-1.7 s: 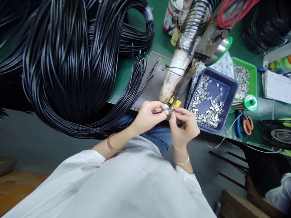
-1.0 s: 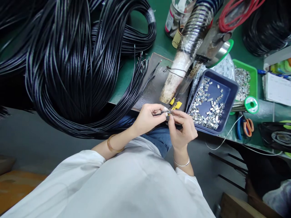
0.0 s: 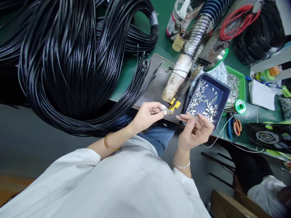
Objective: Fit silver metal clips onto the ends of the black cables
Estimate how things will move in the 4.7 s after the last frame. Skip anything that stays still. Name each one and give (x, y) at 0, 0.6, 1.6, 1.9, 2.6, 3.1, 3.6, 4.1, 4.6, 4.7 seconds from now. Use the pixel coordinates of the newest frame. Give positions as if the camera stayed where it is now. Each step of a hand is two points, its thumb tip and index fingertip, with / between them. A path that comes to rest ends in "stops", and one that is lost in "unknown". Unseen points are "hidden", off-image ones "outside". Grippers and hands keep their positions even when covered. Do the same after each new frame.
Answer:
black cable: (156, 111) (160, 111) (158, 117) (151, 126) hidden hidden hidden hidden hidden hidden
black cable: hidden hidden hidden hidden (121, 98) (162, 120) (158, 116) stops
silver metal clip: (170, 112) (172, 110) (170, 116) (162, 129) hidden hidden hidden hidden hidden hidden
silver metal clip: hidden hidden hidden hidden hidden (208, 111) (203, 111) (173, 117) (171, 116) (171, 116)
thin silver solder wire: (217, 137) (219, 137) (222, 138) (207, 104) (205, 101) (210, 93) (219, 139) (222, 140) stops
left hand: (168, 114)/(166, 113) (168, 111)/(170, 113) (166, 118)/(166, 121) (157, 125)/(159, 124) (125, 96)/(126, 95) (175, 127)/(173, 126) (171, 119)/(169, 118) (176, 123)/(169, 123) (172, 119)/(168, 120) (170, 118)/(168, 120)
right hand: (189, 120)/(195, 115) (173, 114)/(174, 113) (189, 120)/(189, 121) (213, 121)/(218, 119) (204, 116)/(205, 118) (206, 112)/(208, 114) (202, 112)/(203, 115) (177, 115)/(176, 117) (173, 118)/(172, 118) (173, 118)/(172, 118)

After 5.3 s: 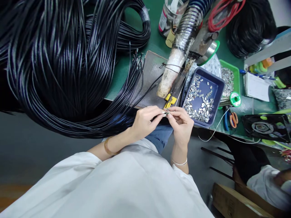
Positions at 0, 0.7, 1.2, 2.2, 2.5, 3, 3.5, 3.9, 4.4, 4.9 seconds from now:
black cable: (156, 116) (155, 113) (156, 109) (155, 105) (155, 105) (155, 105) (155, 106) (155, 105) (154, 111) (154, 108)
silver metal clip: (166, 112) (167, 112) (168, 109) (167, 105) (166, 105) (166, 106) (166, 106) (166, 105) (168, 108) (166, 108)
left hand: (164, 114)/(165, 118) (168, 114)/(165, 116) (169, 111)/(168, 110) (166, 107)/(168, 105) (166, 107)/(167, 106) (167, 108)/(167, 107) (167, 108)/(166, 107) (166, 107)/(166, 106) (164, 112)/(165, 112) (168, 110)/(168, 109)
right hand: (168, 114)/(167, 114) (172, 113)/(171, 112) (172, 114)/(172, 113) (168, 112)/(169, 111) (168, 112)/(168, 110) (168, 112)/(168, 111) (168, 112)/(168, 111) (168, 111)/(167, 109) (173, 110)/(172, 109) (168, 113)/(168, 111)

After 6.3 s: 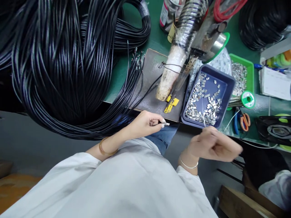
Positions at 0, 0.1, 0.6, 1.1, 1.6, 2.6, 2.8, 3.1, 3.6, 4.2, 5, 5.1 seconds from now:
black cable: hidden hidden (125, 91) (152, 115) (155, 115) (155, 119) (153, 116) (154, 113) (154, 117) (151, 111) (155, 109) (155, 108)
silver metal clip: hidden hidden hidden (207, 109) (171, 114) (168, 117) (166, 116) (168, 113) (165, 115) (166, 112) (167, 108) (167, 108)
thin silver solder wire: (230, 121) (230, 120) (203, 93) (205, 93) (221, 140) (220, 140) (220, 140) (219, 139) (220, 138) (219, 138) (220, 135) (220, 135)
left hand: (164, 125)/(165, 125) (161, 125)/(163, 123) (129, 91)/(128, 88) (162, 121)/(161, 118) (168, 117)/(166, 118) (170, 120)/(164, 123) (168, 119)/(164, 118) (167, 118)/(163, 117) (167, 120)/(163, 121) (165, 113)/(164, 112) (167, 110)/(167, 110) (167, 110)/(167, 109)

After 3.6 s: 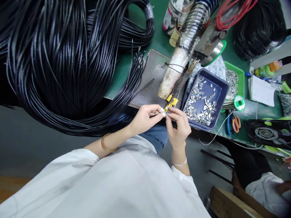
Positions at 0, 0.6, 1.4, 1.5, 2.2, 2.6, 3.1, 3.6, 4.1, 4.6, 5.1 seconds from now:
black cable: (155, 114) (153, 108) (157, 106) (156, 106) (157, 106) (156, 108) (155, 109) (155, 107) (154, 107) (155, 114) (154, 108)
silver metal clip: (166, 113) (167, 110) (167, 107) (167, 107) (168, 107) (168, 107) (168, 109) (167, 106) (166, 107) (167, 112) (169, 109)
left hand: (167, 117)/(163, 118) (166, 111)/(165, 110) (168, 108)/(168, 108) (168, 108)/(168, 108) (167, 109)/(167, 109) (166, 110)/(167, 110) (167, 111)/(163, 112) (165, 108)/(165, 110) (164, 108)/(166, 109) (166, 114)/(168, 115) (169, 111)/(167, 109)
right hand: (167, 117)/(166, 115) (172, 116)/(172, 115) (169, 112)/(169, 111) (169, 112)/(169, 111) (169, 112)/(169, 112) (169, 111)/(169, 110) (170, 112)/(170, 111) (168, 110)/(168, 108) (169, 111)/(169, 111) (169, 114)/(167, 114) (178, 114)/(179, 111)

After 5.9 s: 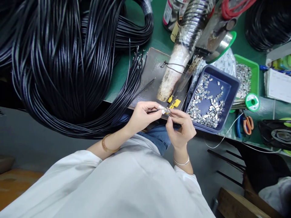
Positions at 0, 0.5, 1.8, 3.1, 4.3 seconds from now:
black cable: (154, 111) (159, 140) hidden hidden hidden
black cable: (146, 85) (146, 85) (154, 117) (155, 120) (155, 116)
silver metal clip: (167, 111) (171, 147) hidden hidden hidden
silver metal clip: hidden hidden (195, 118) (168, 119) (169, 118)
thin silver solder wire: (223, 139) (207, 101) (233, 126) (223, 144) (221, 143)
left hand: (166, 112)/(167, 112) (160, 125)/(161, 122) (166, 119)/(166, 119) (173, 126)/(165, 127) (167, 121)/(165, 121)
right hand: (168, 118)/(169, 119) (216, 122)/(221, 122) (199, 118)/(202, 122) (171, 121)/(170, 118) (175, 123)/(173, 121)

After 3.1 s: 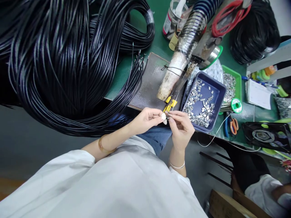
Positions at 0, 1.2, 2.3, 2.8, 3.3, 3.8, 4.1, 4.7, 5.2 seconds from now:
black cable: (155, 116) (154, 113) (155, 107) (155, 107) (155, 112) (155, 109) (155, 108) (155, 112) (156, 109)
silver metal clip: (167, 116) (168, 115) (167, 108) (166, 108) (166, 113) (166, 111) (166, 109) (168, 113) (167, 109)
left hand: (172, 121)/(164, 124) (166, 118)/(164, 118) (166, 109)/(166, 109) (165, 109)/(166, 110) (167, 117)/(166, 119) (165, 114)/(166, 114) (165, 111)/(166, 112) (165, 116)/(166, 117) (165, 110)/(166, 111)
right hand: (170, 119)/(169, 116) (173, 120)/(172, 117) (168, 114)/(168, 115) (166, 115)/(167, 115) (169, 116)/(168, 115) (168, 115)/(168, 115) (168, 113)/(168, 113) (173, 114)/(173, 113) (168, 114)/(168, 114)

